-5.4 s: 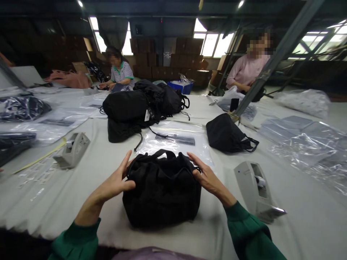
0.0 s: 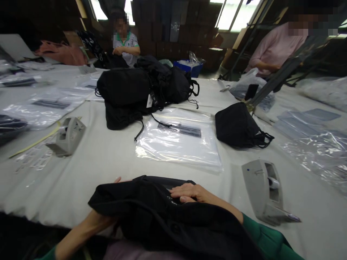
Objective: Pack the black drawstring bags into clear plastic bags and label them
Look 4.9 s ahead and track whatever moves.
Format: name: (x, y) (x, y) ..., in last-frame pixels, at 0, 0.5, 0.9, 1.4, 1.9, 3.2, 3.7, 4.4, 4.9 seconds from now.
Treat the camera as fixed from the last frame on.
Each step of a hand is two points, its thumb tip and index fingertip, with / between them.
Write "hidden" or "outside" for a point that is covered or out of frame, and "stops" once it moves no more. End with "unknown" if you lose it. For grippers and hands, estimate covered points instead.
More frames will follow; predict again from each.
black drawstring bag with handles: (171, 220) (176, 207) (174, 206) (171, 205) (167, 202) (186, 193) (181, 181) stops
clear plastic bag: (179, 140) (179, 140) (179, 140) (179, 140) (179, 140) (179, 140) (177, 138) (180, 131) (182, 130)
left hand: (126, 213)/(127, 191) (152, 168)/(149, 169) unknown

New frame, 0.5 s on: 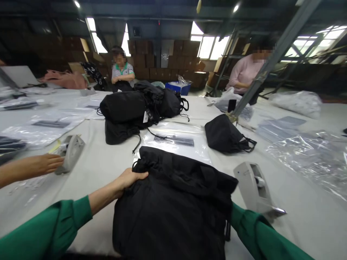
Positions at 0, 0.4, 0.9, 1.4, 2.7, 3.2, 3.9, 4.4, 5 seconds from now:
black drawstring bag with handles: (173, 209) (171, 209) (168, 209) (165, 209) (183, 199) (178, 189) (178, 189) (178, 189) (172, 203)

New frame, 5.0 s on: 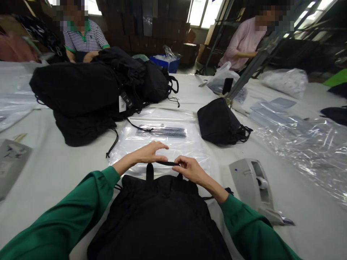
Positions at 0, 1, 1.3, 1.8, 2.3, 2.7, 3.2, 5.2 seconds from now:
black drawstring bag with handles: (160, 220) (159, 255) (161, 236) stops
clear plastic bag: (160, 141) (160, 141) (160, 149) (160, 146) (159, 145) (161, 149) (159, 147) (159, 160)
left hand: (167, 158)/(169, 151) (161, 182)/(158, 186) (156, 175)/(159, 166) (162, 169)/(161, 163) (165, 151)/(159, 153) (135, 147)/(134, 149) (141, 149)/(140, 146) (119, 178)/(121, 182)
right hand: (174, 167)/(175, 167) (170, 188)/(172, 191) (175, 173)/(174, 174) (174, 171)/(176, 169) (173, 156)/(174, 155) (203, 157)/(202, 154) (190, 150)/(185, 146) (201, 191)/(199, 193)

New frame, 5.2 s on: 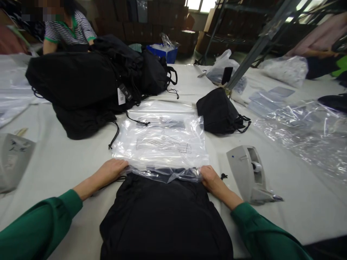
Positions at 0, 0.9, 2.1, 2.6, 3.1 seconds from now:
black drawstring bag with handles: (165, 218) (163, 210) hidden (164, 210) (164, 210)
clear plastic bag: (162, 148) (160, 178) hidden (164, 204) (162, 209)
left hand: (124, 168)/(126, 171) (105, 193)/(107, 190) unknown
right hand: (201, 177)/(200, 178) (221, 202)/(213, 196) unknown

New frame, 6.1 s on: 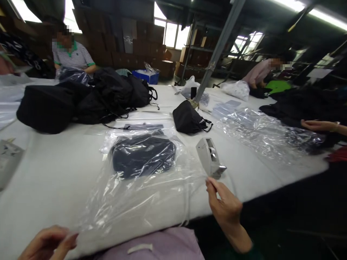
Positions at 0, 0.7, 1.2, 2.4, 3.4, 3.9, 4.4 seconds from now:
clear plastic bag: (142, 179) (140, 185) (142, 186) (147, 170) (149, 163) (151, 152) (149, 150)
right hand: (207, 182)/(204, 179) (199, 191)/(195, 185) (213, 212)/(208, 204) (172, 179)/(167, 177) (188, 205)/(178, 179) (189, 154)/(187, 158) (182, 139)/(182, 141)

